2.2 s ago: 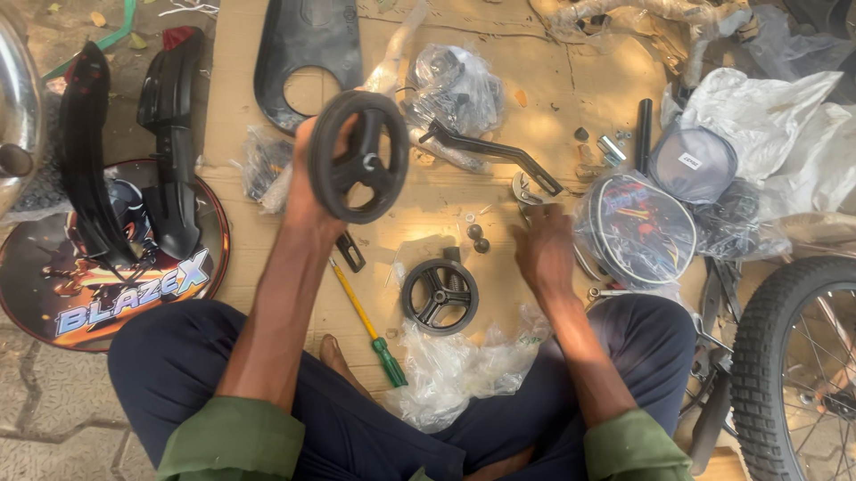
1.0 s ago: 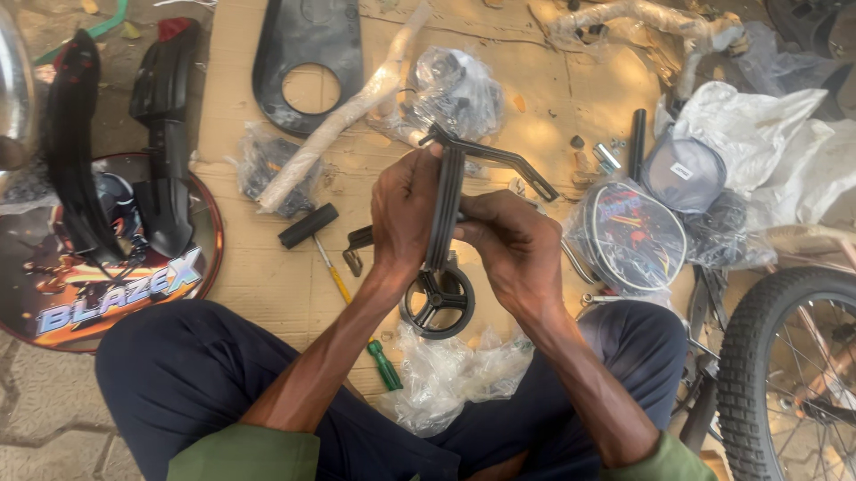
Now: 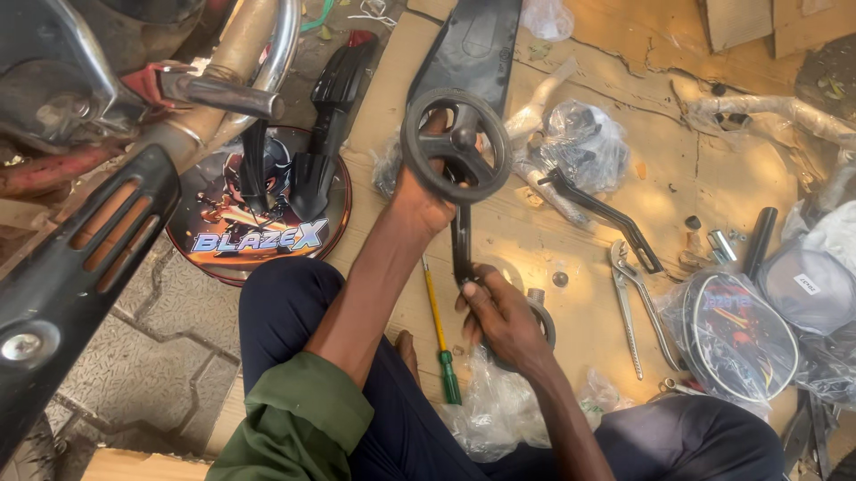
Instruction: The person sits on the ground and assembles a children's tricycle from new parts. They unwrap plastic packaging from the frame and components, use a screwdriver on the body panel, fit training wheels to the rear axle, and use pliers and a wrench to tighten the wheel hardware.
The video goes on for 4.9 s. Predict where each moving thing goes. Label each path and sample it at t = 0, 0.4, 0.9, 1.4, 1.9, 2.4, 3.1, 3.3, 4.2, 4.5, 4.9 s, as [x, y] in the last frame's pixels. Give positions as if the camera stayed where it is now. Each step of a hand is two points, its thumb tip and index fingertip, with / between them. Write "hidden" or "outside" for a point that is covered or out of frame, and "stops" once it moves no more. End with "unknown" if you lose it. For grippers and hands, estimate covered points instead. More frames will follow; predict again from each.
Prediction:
black training wheel with attached bracket: [457, 158] [412, 66] [392, 83] stops
black three-spoke training wheel: [534, 329] [534, 329] [534, 329] [521, 334] [516, 326] [515, 330] [516, 328] [516, 327] [644, 254] [640, 254] [611, 246]
bent black metal wheel bracket: [605, 212] [605, 212] [605, 212] [605, 212] [605, 212] [627, 210] [490, 222] [493, 218] [564, 233] [565, 238] [517, 262]
left hand: [437, 112]/[466, 125] [311, 106]/[323, 109] [349, 106]/[342, 105] [471, 183]/[470, 182] [541, 203]/[556, 176] [607, 184]/[588, 169] [507, 149]/[493, 140] [502, 169]/[490, 135] [538, 258]/[566, 208] [535, 262]/[563, 212] [536, 263]/[571, 234]
right hand: [469, 284]/[462, 276] [378, 156]/[372, 170] [378, 238]/[375, 233] [502, 349]/[552, 298] [478, 366]/[519, 295] [475, 363]/[521, 293] [479, 366]/[531, 292] [479, 367]/[533, 292] [612, 276]/[636, 264] [596, 279]/[625, 274] [565, 301]/[629, 239]

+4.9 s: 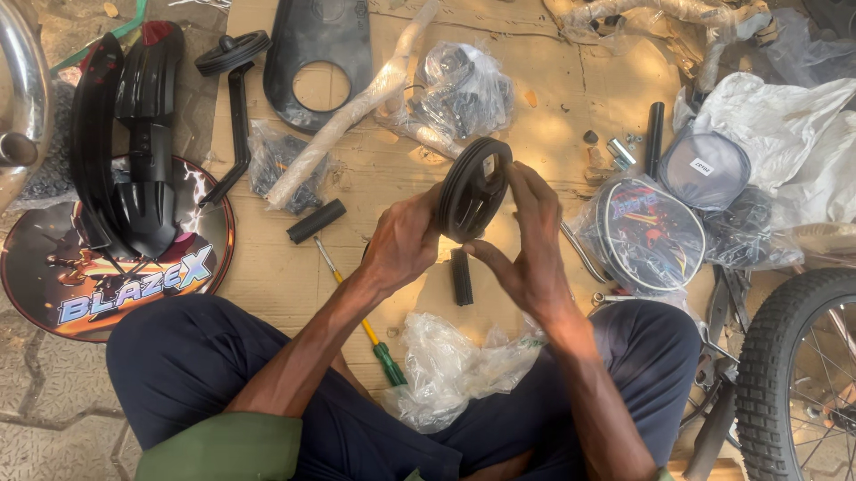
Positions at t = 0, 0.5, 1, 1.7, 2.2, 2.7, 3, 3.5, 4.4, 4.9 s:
black three-spoke training wheel: [475, 190] [424, 153] [424, 156] [453, 180] [454, 188] [454, 193] [458, 196] [454, 202] [447, 206] [435, 167]
bent black metal wheel bracket: [417, 226] [374, 269] [392, 261] [364, 305] [378, 297] [383, 290] [379, 290] [374, 292] [372, 297] [394, 239]
left hand: [434, 222]/[458, 183] [410, 197]/[420, 178] [449, 219]/[437, 184] [473, 226]/[458, 199] [479, 229]/[468, 221] [478, 232]/[470, 223] [478, 233]/[470, 229] [478, 236]/[462, 235] [476, 241]/[459, 237] [424, 168]/[433, 184]
right hand: [467, 253]/[505, 174] [505, 226]/[499, 214] [495, 212]/[497, 208] [504, 193]/[507, 189] [478, 190]/[477, 185] [479, 199]/[478, 189] [488, 191]/[484, 183] [491, 191]/[490, 170] [469, 212]/[453, 193] [542, 225]/[557, 207]

